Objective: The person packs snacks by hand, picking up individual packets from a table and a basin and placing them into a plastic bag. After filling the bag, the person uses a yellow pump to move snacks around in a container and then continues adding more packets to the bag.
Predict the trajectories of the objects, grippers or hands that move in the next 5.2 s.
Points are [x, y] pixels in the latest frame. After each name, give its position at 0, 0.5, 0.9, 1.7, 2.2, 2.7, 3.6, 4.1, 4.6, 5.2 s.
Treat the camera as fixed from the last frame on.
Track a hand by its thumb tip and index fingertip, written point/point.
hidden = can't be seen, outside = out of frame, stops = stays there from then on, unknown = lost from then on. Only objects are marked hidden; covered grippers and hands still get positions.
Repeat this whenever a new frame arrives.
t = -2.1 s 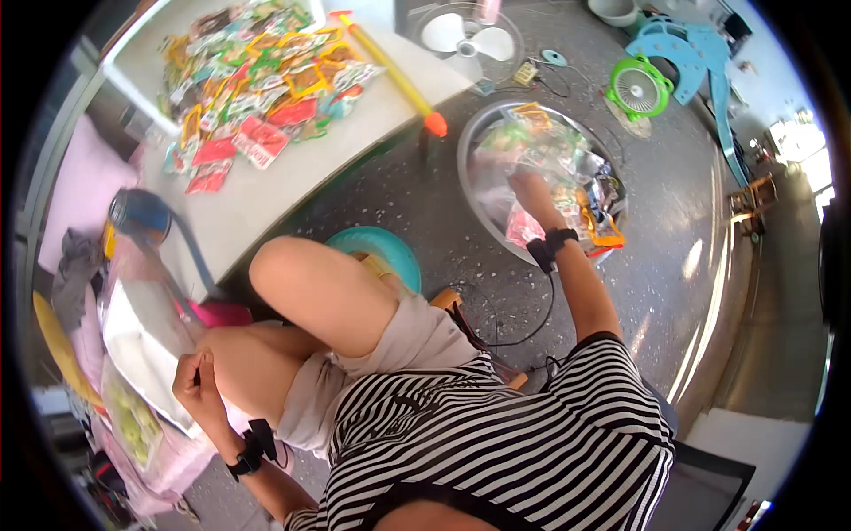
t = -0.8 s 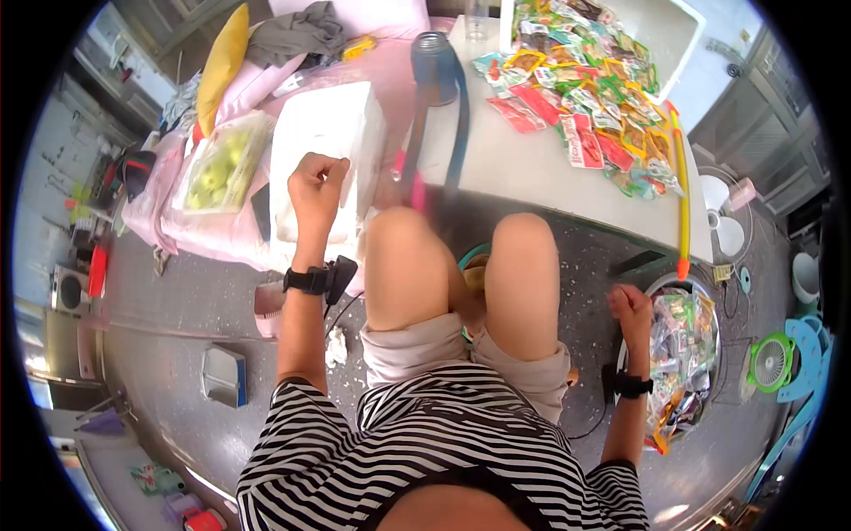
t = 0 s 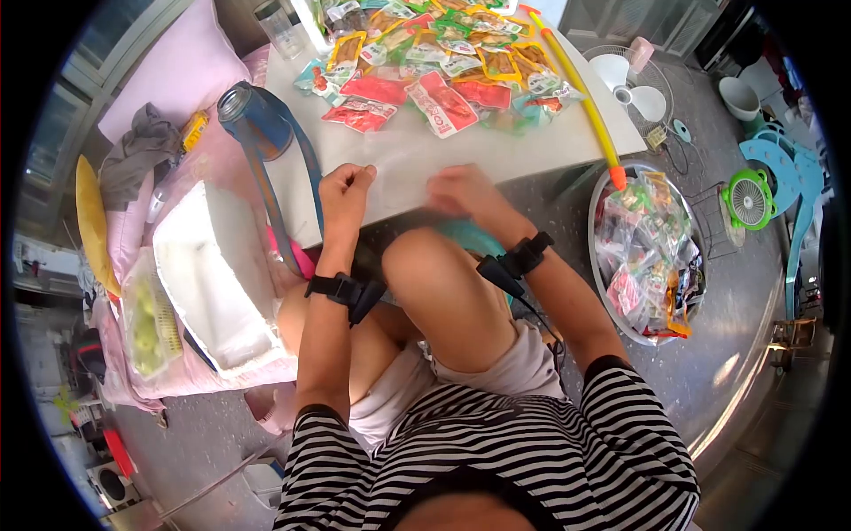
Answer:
clear plastic zip bag: [372, 183] [382, 175] [374, 167] [358, 165] [350, 167] [347, 175] [350, 172] [356, 173] [338, 173] [343, 177]
red and white snack packet: [441, 104] [441, 104] [441, 104] [441, 104] [438, 101] [478, 144] [450, 176] [393, 168] [351, 168] [356, 170]
left hand: [373, 169]/[372, 184] [406, 189]/[396, 182] [397, 197]/[398, 188] [398, 193]/[394, 196] [398, 194]/[395, 194] [395, 187]/[390, 192] [393, 190]/[394, 172] [397, 195]/[399, 186] [393, 207]/[389, 199] [391, 209]/[389, 206]
right hand: [430, 186]/[431, 196] [420, 163]/[417, 156] [428, 164]/[424, 157] [507, 118]/[519, 140] [451, 116]/[472, 105] [504, 135]/[495, 139] [467, 167]/[456, 168] [422, 172]/[420, 179] [413, 123]/[411, 115] [388, 102]/[391, 103]

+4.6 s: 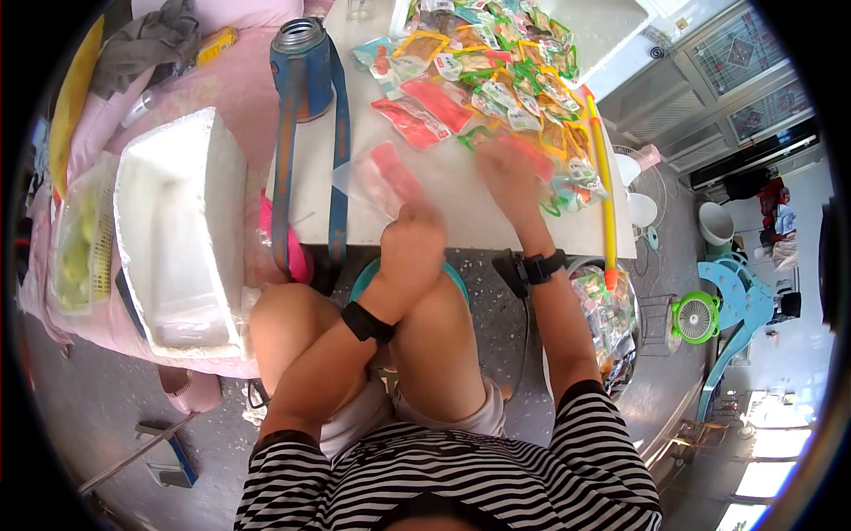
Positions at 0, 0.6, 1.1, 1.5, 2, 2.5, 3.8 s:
clear plastic zip bag: [383, 179] [384, 184] [393, 184] [401, 186] [400, 182] [395, 180] [381, 176]
red and white snack packet: [411, 121] [424, 110] [500, 234] [504, 252] [484, 260] [448, 215] hidden
left hand: [427, 241]/[429, 232] [423, 241]/[423, 238] [427, 229]/[422, 231] [432, 227]/[426, 228] [430, 226]/[431, 220] [423, 233]/[432, 213] [422, 240]/[421, 227]
right hand: [478, 164]/[477, 154] [462, 130]/[464, 132] [543, 257]/[537, 238] [528, 286]/[528, 276] [521, 275]/[513, 278] [470, 218]/[461, 209] [436, 107]/[451, 103]

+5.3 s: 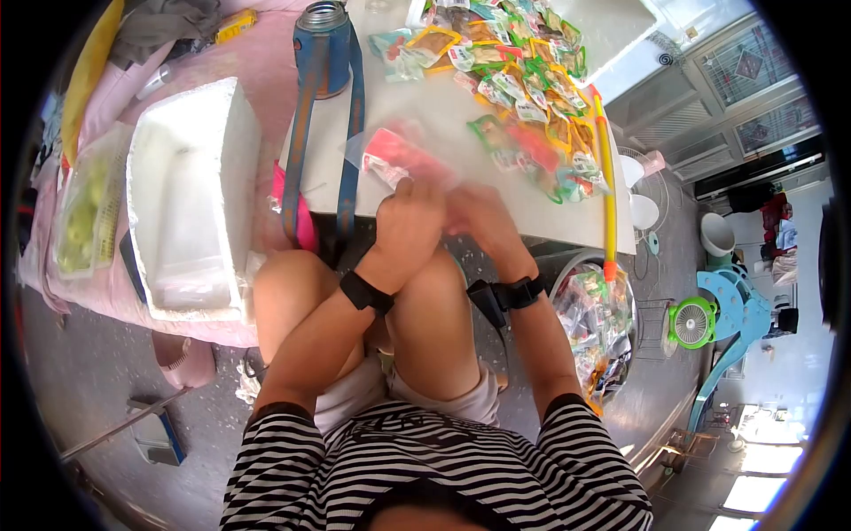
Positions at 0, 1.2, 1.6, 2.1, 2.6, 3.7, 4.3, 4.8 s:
clear plastic zip bag: [399, 155] [460, 200] [472, 300] [493, 370] [541, 355] hidden [584, 281] [584, 281]
left hand: [426, 212]/[430, 204] [500, 233]/[500, 224] [574, 390]/[583, 386] [581, 449]/[586, 448] [567, 413]/[585, 406] [180, 293]/[175, 284] [406, 325]/[405, 301] [528, 331]/[527, 299]
right hand: [449, 201]/[439, 198] [607, 220]/[591, 206] [621, 381]/[614, 364] [606, 446]/[606, 438] [624, 388]/[623, 388] [539, 350]/[532, 351] [551, 334]/[549, 336] [594, 290]/[585, 297]

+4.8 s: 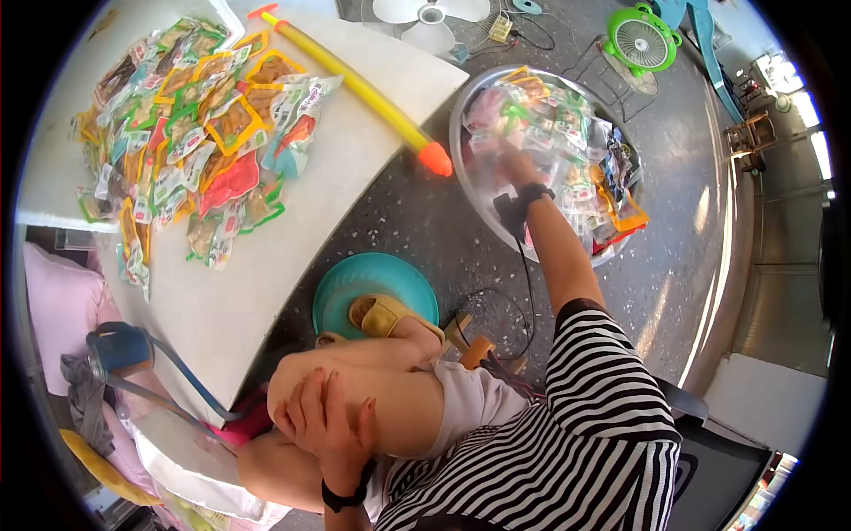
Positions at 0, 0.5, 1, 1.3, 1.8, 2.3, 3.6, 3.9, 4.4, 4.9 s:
clear bag filled with dark snacks: [487, 157] [484, 146] [524, 142] [508, 107] hidden hidden hidden hidden hidden hidden
clear plastic zip bag: hidden hidden hidden hidden hidden hidden [239, 489] [228, 515] [275, 448] [279, 409]
left hand: [367, 401]/[332, 378] [367, 386]/[346, 364] [388, 384]/[360, 365] [387, 378]/[364, 362] [387, 379]/[370, 363] [382, 386]/[358, 367] [235, 497]/[235, 493] [224, 520]/[224, 518] [270, 450]/[265, 448] [305, 418]/[294, 423]
right hand: [494, 141]/[499, 151] [496, 127]/[500, 131] [542, 106]/[545, 110] [510, 68]/[510, 65] [488, 145]/[503, 138] [496, 137]/[500, 124] [456, 280]/[454, 279] [450, 294]/[446, 289] [267, 438]/[273, 433] [281, 411]/[296, 406]

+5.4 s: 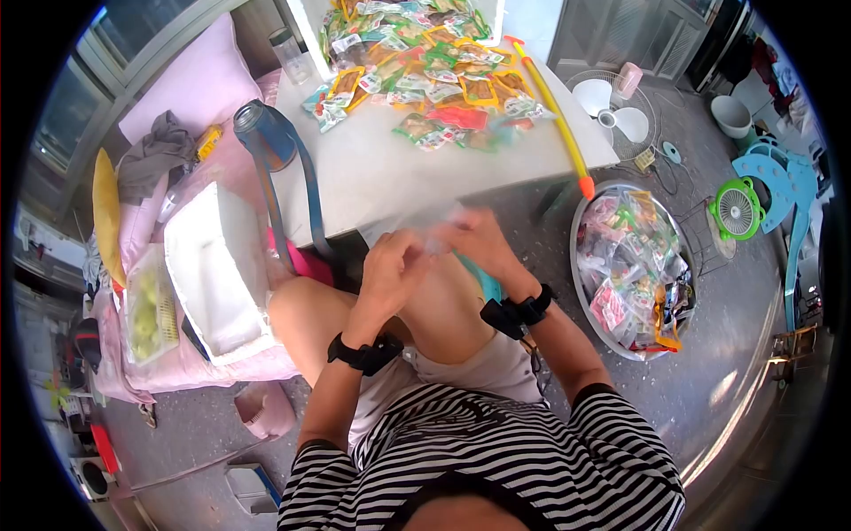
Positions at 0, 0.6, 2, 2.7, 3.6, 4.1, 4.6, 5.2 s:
clear plastic zip bag: [425, 228] [418, 255] [364, 172] [345, 169] [344, 162] [354, 173] [350, 167] [340, 171]
green and white snack packet: [476, 139] [476, 139] [476, 138] [427, 172] [389, 200] [402, 199] [395, 201] [394, 203]
left hand: [422, 253]/[414, 251] [425, 270]/[416, 268] [385, 207]/[377, 202] [371, 196]/[364, 197] [370, 193]/[370, 184] [376, 197]/[375, 181] [376, 195]/[377, 178] [364, 182]/[364, 177]
right hand: [433, 232]/[439, 238] [451, 234]/[450, 216] [480, 135]/[492, 153] [457, 166]/[462, 172] [381, 172]/[390, 170] [410, 220]/[429, 226] [421, 197]/[420, 205] [412, 185]/[408, 188]

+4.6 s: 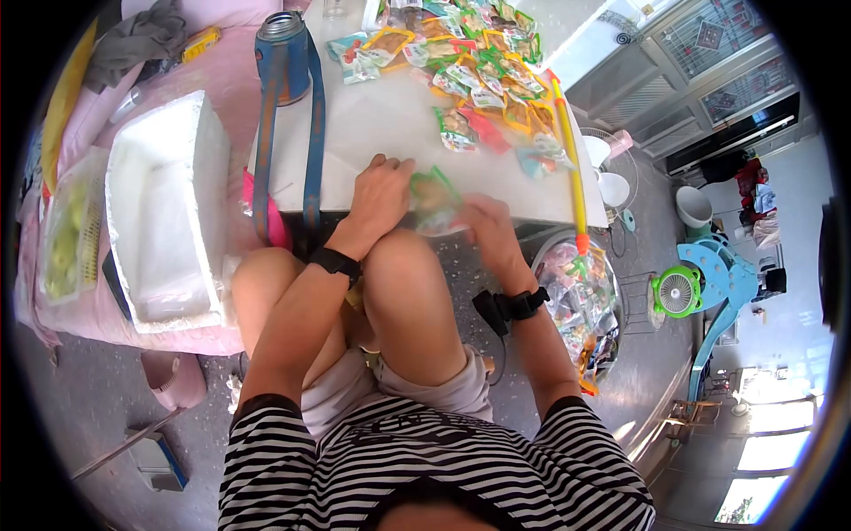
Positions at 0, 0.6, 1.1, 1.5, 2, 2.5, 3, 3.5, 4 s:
yellow hand pump with orange ends: [573, 159] [573, 159] [573, 159] [573, 159] [573, 159] [573, 159] [569, 157] [588, 156] [526, 30]
clear plastic zip bag: [383, 139] [378, 141] [381, 150] [374, 141] [384, 137] [380, 121] [378, 128] stops
green and white snack packet: [435, 203] [424, 202] [415, 163] [392, 153] [393, 150] [390, 133] stops
left hand: [401, 182]/[410, 165] [401, 166]/[403, 160] [414, 184]/[430, 171] [399, 177]/[409, 159] [398, 181]/[413, 160] [392, 176]/[401, 156] [384, 181]/[388, 173] stops
right hand: [464, 210]/[456, 217] [449, 190]/[444, 191] [449, 168]/[441, 168] [433, 176]/[426, 182] [415, 172]/[406, 168] [418, 163]/[406, 161] [568, 231]/[587, 227] [576, 264]/[561, 253] [539, 65]/[540, 57]

